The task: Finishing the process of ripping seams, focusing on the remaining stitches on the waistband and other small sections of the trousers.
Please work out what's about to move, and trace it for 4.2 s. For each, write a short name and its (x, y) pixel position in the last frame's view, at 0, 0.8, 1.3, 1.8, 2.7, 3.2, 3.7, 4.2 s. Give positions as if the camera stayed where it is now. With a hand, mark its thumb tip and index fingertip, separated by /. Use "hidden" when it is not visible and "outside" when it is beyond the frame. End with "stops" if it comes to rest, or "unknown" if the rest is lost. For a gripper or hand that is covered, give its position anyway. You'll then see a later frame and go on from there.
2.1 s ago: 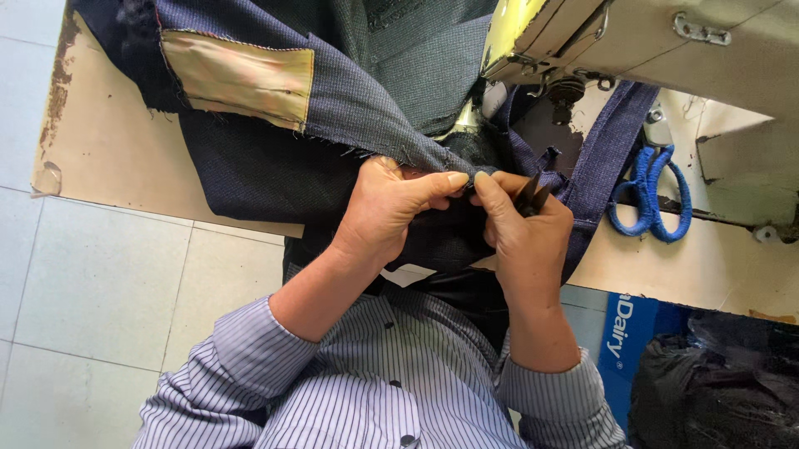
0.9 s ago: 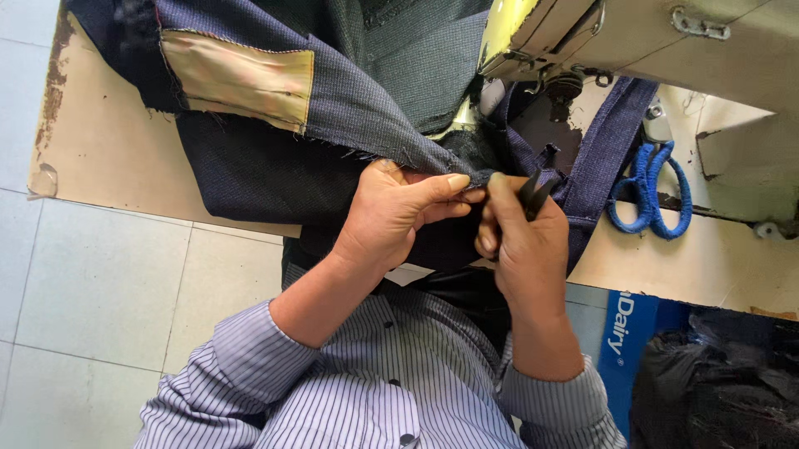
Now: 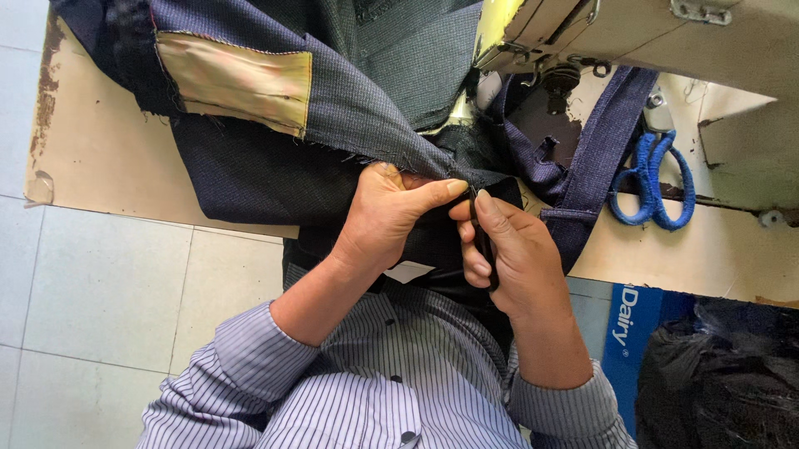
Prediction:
dark navy trousers: (341, 115) (339, 115) (337, 107) (342, 116) (306, 73) (276, 72) (285, 87) (289, 95)
black thread snips: (483, 237) (480, 239) (500, 193) (440, 199) (410, 164) (419, 168) (406, 195) (421, 162)
left hand: (466, 193)/(458, 172) (460, 192)/(452, 171) (431, 171)/(415, 148) (289, 4)/(276, 11) unknown
right hand: (484, 196)/(457, 212) (481, 198)/(454, 215) (463, 189)/(464, 183) (413, 198)/(420, 202) (384, 143)/(395, 153) (375, 163)/(385, 186) (372, 138)/(376, 162) (378, 142)/(397, 171)

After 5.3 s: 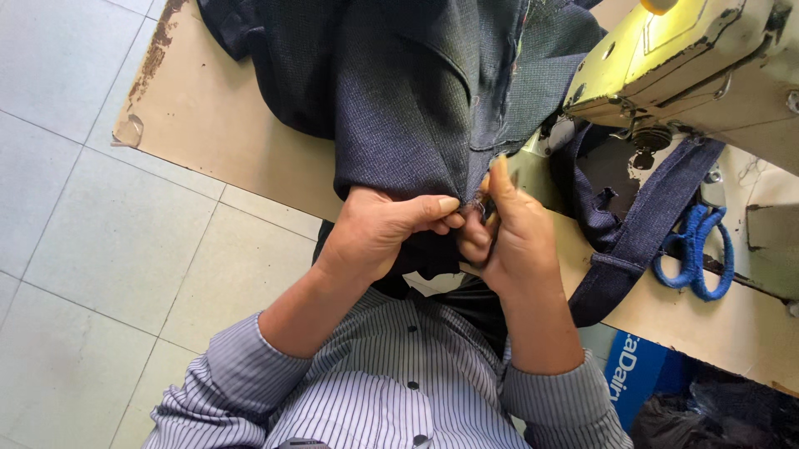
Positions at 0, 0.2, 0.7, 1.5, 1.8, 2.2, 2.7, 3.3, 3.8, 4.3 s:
dark navy trousers: (406, 100) (405, 101) (405, 104) (406, 106) (408, 106) (408, 108) (406, 109) (405, 114) stops
black thread snips: (487, 210) (497, 204) (503, 205) (505, 219) (511, 217) (517, 218) (524, 224) (517, 244) (491, 254) (488, 254)
left hand: (454, 206)/(449, 203) (451, 205)/(444, 201) (449, 217)/(449, 211) (451, 216)/(446, 214) (454, 215)/(449, 209) (459, 208)/(450, 200) (460, 216)/(456, 211) (459, 219)/(459, 218) (455, 216)/(448, 214) (458, 214)/(450, 218)
right hand: (493, 165)/(478, 200) (469, 193)/(459, 205) (475, 195)/(466, 216) (471, 202)/(471, 219) (473, 203)/(475, 217) (483, 206)/(480, 217) (479, 221)/(481, 221) (479, 236)/(480, 231) (492, 224)/(469, 239) (484, 221)/(465, 240)

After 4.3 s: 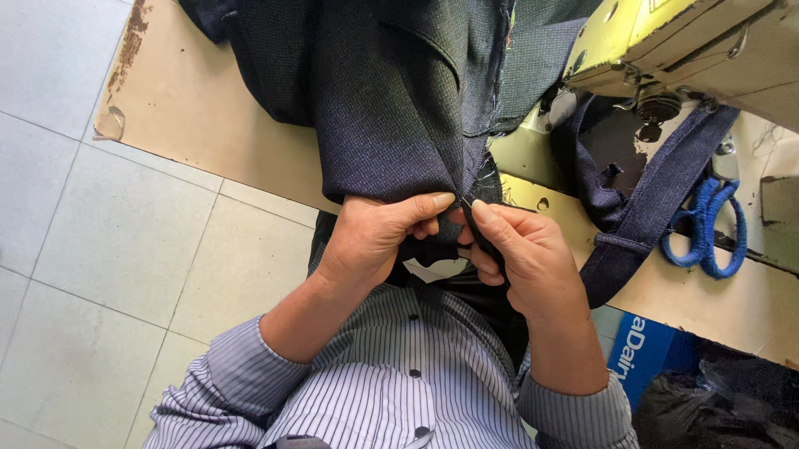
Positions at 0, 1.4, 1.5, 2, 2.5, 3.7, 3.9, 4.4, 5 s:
black thread snips: (484, 239) (485, 238) (485, 238) (485, 238) (486, 240) (522, 197) (514, 205) (515, 206) (496, 255)
left hand: (451, 199)/(443, 202) (453, 201)/(443, 198) (452, 201)/(442, 198) (458, 201)/(447, 196) (451, 202)/(441, 201) (459, 202)/(454, 201) (456, 198)/(445, 196) (453, 214)/(453, 211) (454, 225)/(449, 208)
right hand: (479, 205)/(460, 226) (477, 203)/(464, 227) (476, 201)/(463, 225) (478, 201)/(467, 226) (475, 205)/(465, 223) (473, 185)/(478, 194) (474, 189)/(472, 197) (480, 197)/(480, 205) (497, 223)/(468, 236)

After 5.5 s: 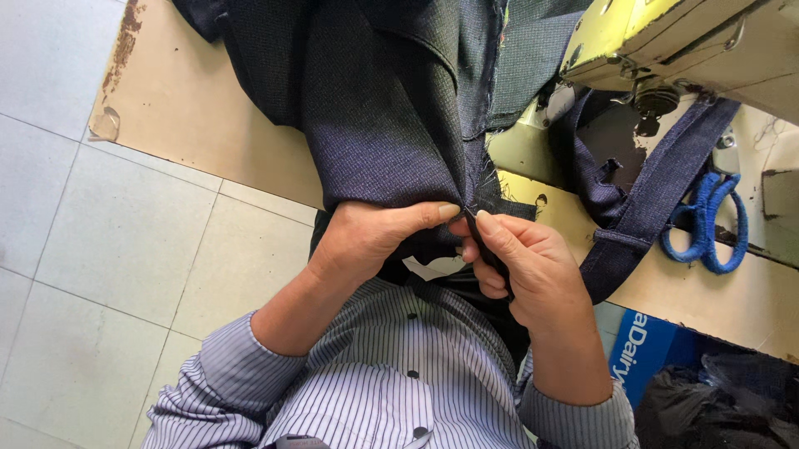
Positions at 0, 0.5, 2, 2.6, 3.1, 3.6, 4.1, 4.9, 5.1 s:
black thread snips: (487, 249) (486, 250) (510, 196) (524, 220) (520, 219) (523, 224) (504, 237) (484, 246) (485, 246)
left hand: (455, 224)/(449, 200) (452, 218)/(448, 197) (455, 203)/(456, 205) stops
right hand: (483, 214)/(459, 231) (483, 217)/(460, 231) (479, 186)/(475, 203) (481, 214)/(483, 218) (479, 213)/(480, 212) (482, 205)/(488, 196) (453, 222)/(457, 222) (482, 214)/(466, 242) (482, 213)/(466, 240)

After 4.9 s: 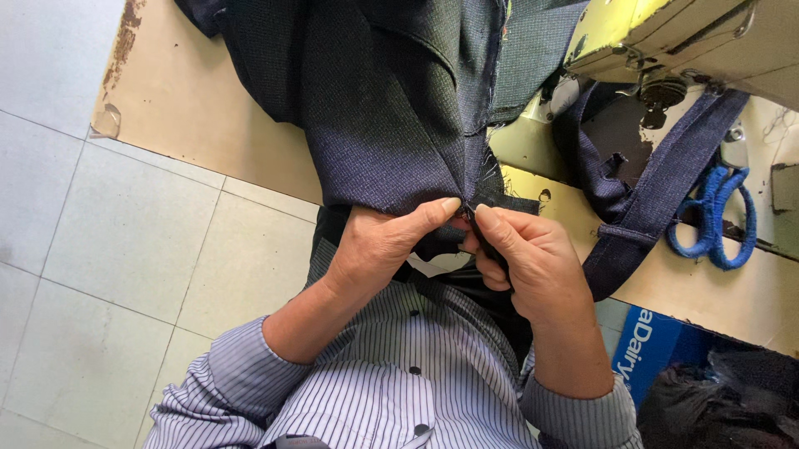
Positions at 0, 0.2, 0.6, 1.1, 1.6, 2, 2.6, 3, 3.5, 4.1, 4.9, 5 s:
black thread snips: (487, 243) (488, 243) (490, 247) (489, 247) (507, 220) (512, 184) (523, 194) (521, 192) (499, 249) (495, 246) (492, 244) (506, 230)
left hand: (457, 205)/(457, 197) (456, 205)/(456, 191) (453, 211)/(455, 193) (454, 207)/(455, 196) (453, 198)/(451, 198) (456, 204)/(453, 225) (463, 186)/(460, 187) (457, 205)/(467, 197) (461, 197)/(463, 191) (465, 201)/(469, 189) (462, 201)/(465, 189) (458, 197)/(460, 189)
right hand: (485, 211)/(469, 239) (485, 210)/(468, 237) (480, 209)/(468, 233) (479, 205)/(463, 228) (507, 187)/(479, 212) (473, 179)/(474, 188) (482, 183)/(481, 189) (483, 190)/(483, 198) (500, 214)/(474, 233) (492, 208)/(474, 233) (491, 203)/(471, 223) (512, 196)/(478, 213)

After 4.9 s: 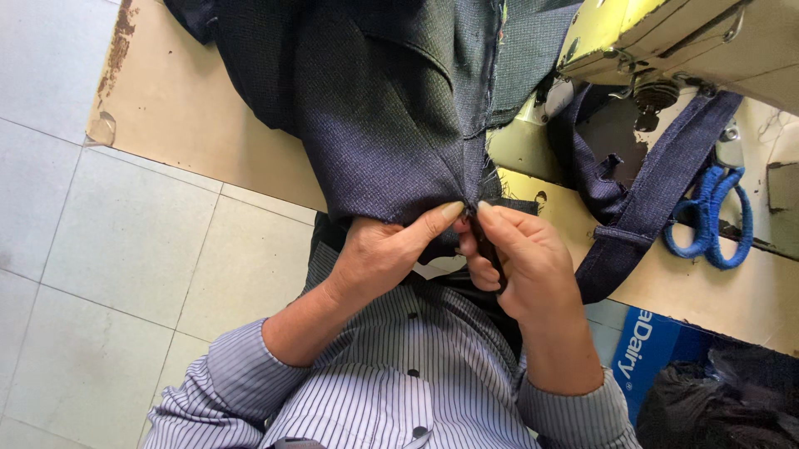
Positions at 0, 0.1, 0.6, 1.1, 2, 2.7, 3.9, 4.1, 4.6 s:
dark navy trousers: (381, 105) (382, 105) (384, 103) (384, 100) (381, 104) (375, 87) (363, 72) (362, 74) (366, 78)
black thread snips: (487, 247) (501, 234) (510, 171) (534, 187) (481, 241) (504, 177) (463, 173) (505, 172) (594, 169)
left hand: (457, 205)/(460, 193) (453, 202)/(455, 193) (455, 200)/(455, 222) (455, 182)/(456, 187) (449, 205)/(447, 181) (453, 191)/(456, 190) (375, 164)/(362, 182) (437, 226)/(392, 213) (129, 72)/(96, 57)
right hand: (486, 207)/(466, 227) (506, 200)/(473, 216) (468, 158)/(462, 174) (500, 169)/(489, 191) (477, 204)/(465, 224) (463, 160)/(462, 196) (464, 164)/(446, 155) (459, 175)/(445, 168) (583, 182)/(579, 147)

